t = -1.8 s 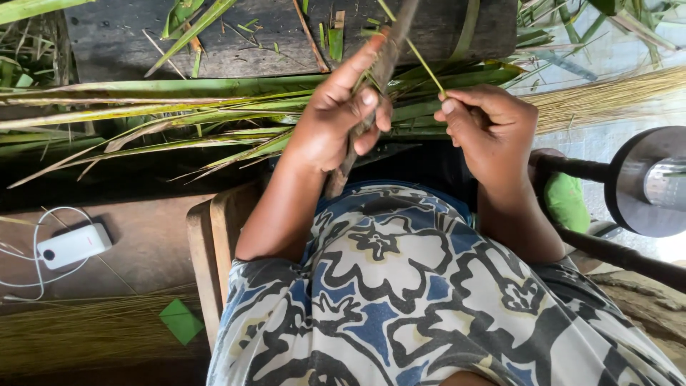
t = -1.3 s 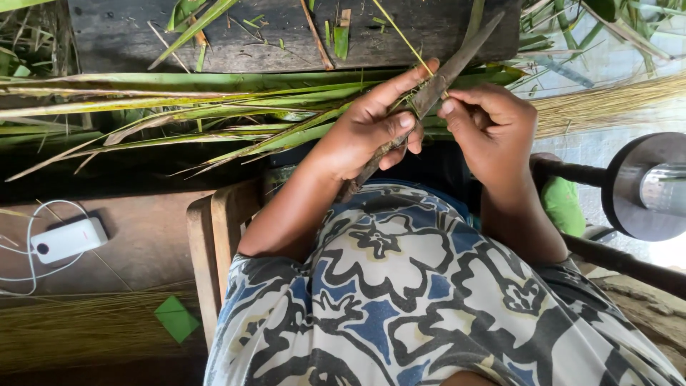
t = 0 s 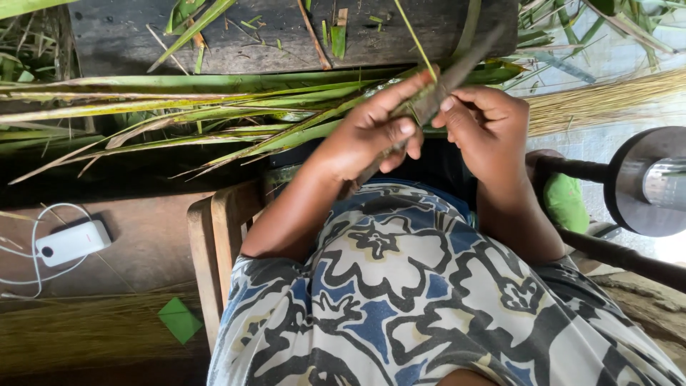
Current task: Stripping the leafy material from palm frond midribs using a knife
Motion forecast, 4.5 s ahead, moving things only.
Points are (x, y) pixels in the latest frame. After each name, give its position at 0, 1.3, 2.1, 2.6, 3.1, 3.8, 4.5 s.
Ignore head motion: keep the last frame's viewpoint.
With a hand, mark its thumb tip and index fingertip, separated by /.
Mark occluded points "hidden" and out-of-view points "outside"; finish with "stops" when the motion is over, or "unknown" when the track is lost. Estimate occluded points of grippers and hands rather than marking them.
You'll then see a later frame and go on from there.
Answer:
long metal knife: (429, 103) (420, 99) (437, 109) (419, 93) (427, 111) (414, 95) (401, 94)
thin yellow-green palm midrib: (417, 43) (412, 45) (417, 52) (415, 54) (411, 54) (399, 53) (393, 58)
left hand: (412, 125)/(425, 71) (403, 117)/(416, 69) (420, 131)/(433, 84) (404, 115)/(413, 69) (413, 131)/(426, 82) (401, 119)/(408, 74) (389, 116)/(405, 69)
right hand: (444, 98)/(439, 94) (444, 102)/(432, 102) (449, 100)/(439, 112) (435, 103)/(430, 97) (435, 97)/(431, 96) (427, 102)/(425, 98) (433, 113)/(431, 106)

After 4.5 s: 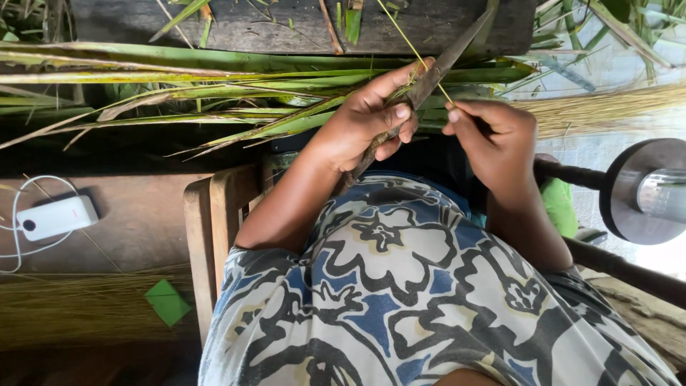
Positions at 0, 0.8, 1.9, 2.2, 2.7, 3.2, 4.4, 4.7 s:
long metal knife: (421, 89) (279, 52) (432, 90) (438, 100) (440, 90) (436, 95) (408, 72) (440, 109)
thin yellow-green palm midrib: (415, 51) (417, 66) (415, 52) (419, 38) (421, 30) (414, 31) (424, 40) (430, 43)
left hand: (408, 111)/(426, 63) (285, 60)/(280, 10) (414, 115)/(431, 69) (425, 119)/(439, 73) (423, 111)/(437, 65) (418, 114)/(431, 61) (399, 92)/(407, 43) (423, 126)/(440, 81)
right hand: (451, 112)/(449, 103) (543, 132)/(541, 126) (454, 102)/(449, 95) (455, 91)/(452, 89) (453, 93)/(452, 90) (447, 94)/(446, 88) (454, 100)/(444, 94) (453, 95)/(453, 96)

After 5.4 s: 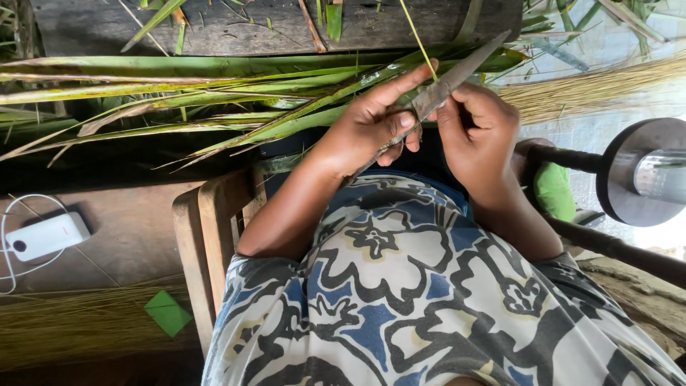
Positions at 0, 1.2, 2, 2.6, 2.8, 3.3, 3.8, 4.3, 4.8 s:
long metal knife: (428, 102) (422, 98) (424, 106) (440, 116) (442, 110) (438, 102) (400, 68) (438, 107) (419, 90)
thin yellow-green palm midrib: (419, 42) (411, 45) (385, 14) (411, 35) (395, 12) outside outside outside outside
left hand: (413, 121)/(426, 68) (409, 118)/(421, 67) (413, 121)/(431, 69) (423, 135)/(447, 89) (425, 130)/(451, 84) (419, 121)/(438, 78) (391, 87)/(402, 39) (420, 127)/(442, 82) (404, 112)/(422, 65)
right hand: (444, 93)/(437, 112) (440, 93)/(430, 108) (441, 93)/(432, 97) (456, 101)/(452, 97) (454, 103)/(451, 94) (456, 101)/(448, 99) (460, 101)/(451, 93) (450, 101)/(442, 100) (447, 108)/(438, 103)

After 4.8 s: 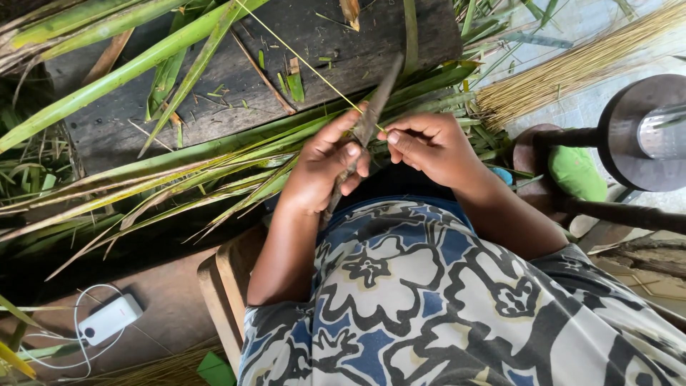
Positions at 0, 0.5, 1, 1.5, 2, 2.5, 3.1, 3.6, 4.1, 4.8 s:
long metal knife: (364, 129) (330, 124) (234, 121) (338, 124) (362, 130) (343, 117) (364, 136) (364, 130) (282, 114) (330, 127)
thin yellow-green palm midrib: (311, 68) (305, 94) (403, 72) (321, 94) (321, 95) (324, 96) (327, 96) (325, 89) (285, 95) (280, 88)
left hand: (358, 150)/(361, 107) (326, 139)/(322, 102) (245, 120)/(220, 86) (337, 144)/(336, 100) (355, 150)/(360, 102) (340, 138)/(331, 100) (356, 157)/(359, 113) (358, 150)/(355, 108) (290, 136)/(277, 94) (320, 149)/(324, 107)
right hand: (393, 137)/(384, 135) (390, 142)/(381, 141) (416, 103)/(407, 109) (377, 128)/(366, 125) (366, 120)/(368, 132) (367, 128)/(361, 120) (371, 122)/(366, 126) (374, 121)/(372, 132) (364, 129)/(359, 122) (354, 120)/(351, 115)

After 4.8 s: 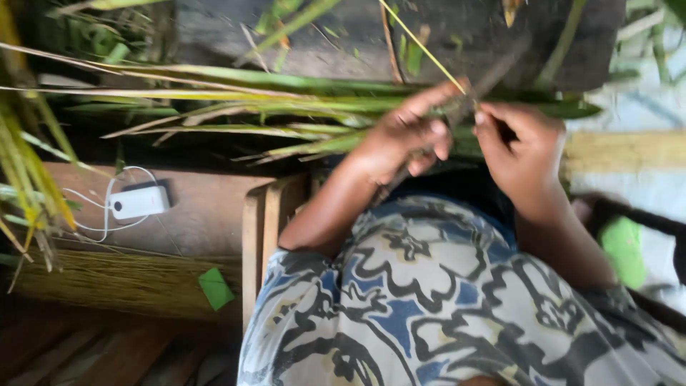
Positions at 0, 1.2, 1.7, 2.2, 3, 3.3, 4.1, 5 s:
long metal knife: (458, 112) (375, 45) (278, 45) (449, 89) (473, 100) (472, 106) (481, 108) (480, 109)
thin yellow-green palm midrib: (424, 50) (465, 69) (483, 49) (508, 23) (407, 22) (415, 32) (429, 47) (456, 62)
left hand: (439, 130)/(457, 87) (371, 63)/(376, 16) (279, 29)/outside (437, 97)/(421, 49) (463, 113)/(479, 74) (463, 114)/(473, 87) (463, 123)/(488, 87) (463, 118)/(482, 84)
right hand: (483, 114)/(483, 107) (644, 182)/(635, 174) outside (544, 111)/(552, 84) (515, 120)/(510, 109) (511, 119)/(505, 110) (508, 117)/(504, 104) (510, 124)/(507, 109)

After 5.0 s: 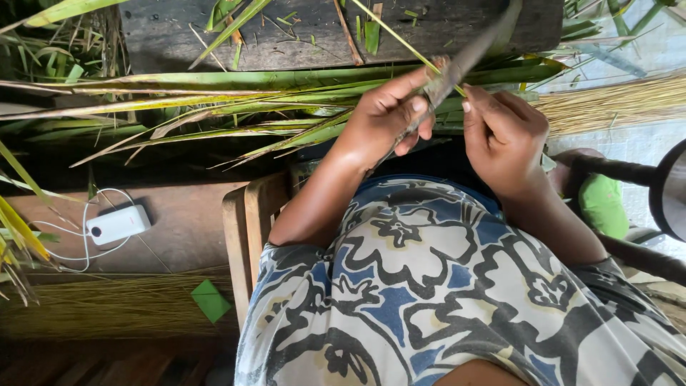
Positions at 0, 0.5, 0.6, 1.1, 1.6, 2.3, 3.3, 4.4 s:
long metal knife: (438, 90) (431, 91) (444, 93) (445, 104) (407, 77) (393, 66) (244, 100) (460, 107)
thin yellow-green palm midrib: (407, 46) (418, 46) (420, 47) (427, 52) (427, 56) (425, 66) hidden (437, 52)
left hand: (423, 101)/(437, 65) (416, 102)/(428, 61) (428, 111)/(442, 71) (430, 121)/(447, 82) (406, 94)/(412, 51) (389, 88)/(391, 41) (225, 60)/(197, 30) (447, 123)/(461, 82)
right hand: (469, 101)/(465, 87) (474, 101)/(469, 86) (471, 101)/(465, 88) (474, 116)/(461, 107) (476, 113)/(472, 99) (500, 128)/(491, 117) unknown

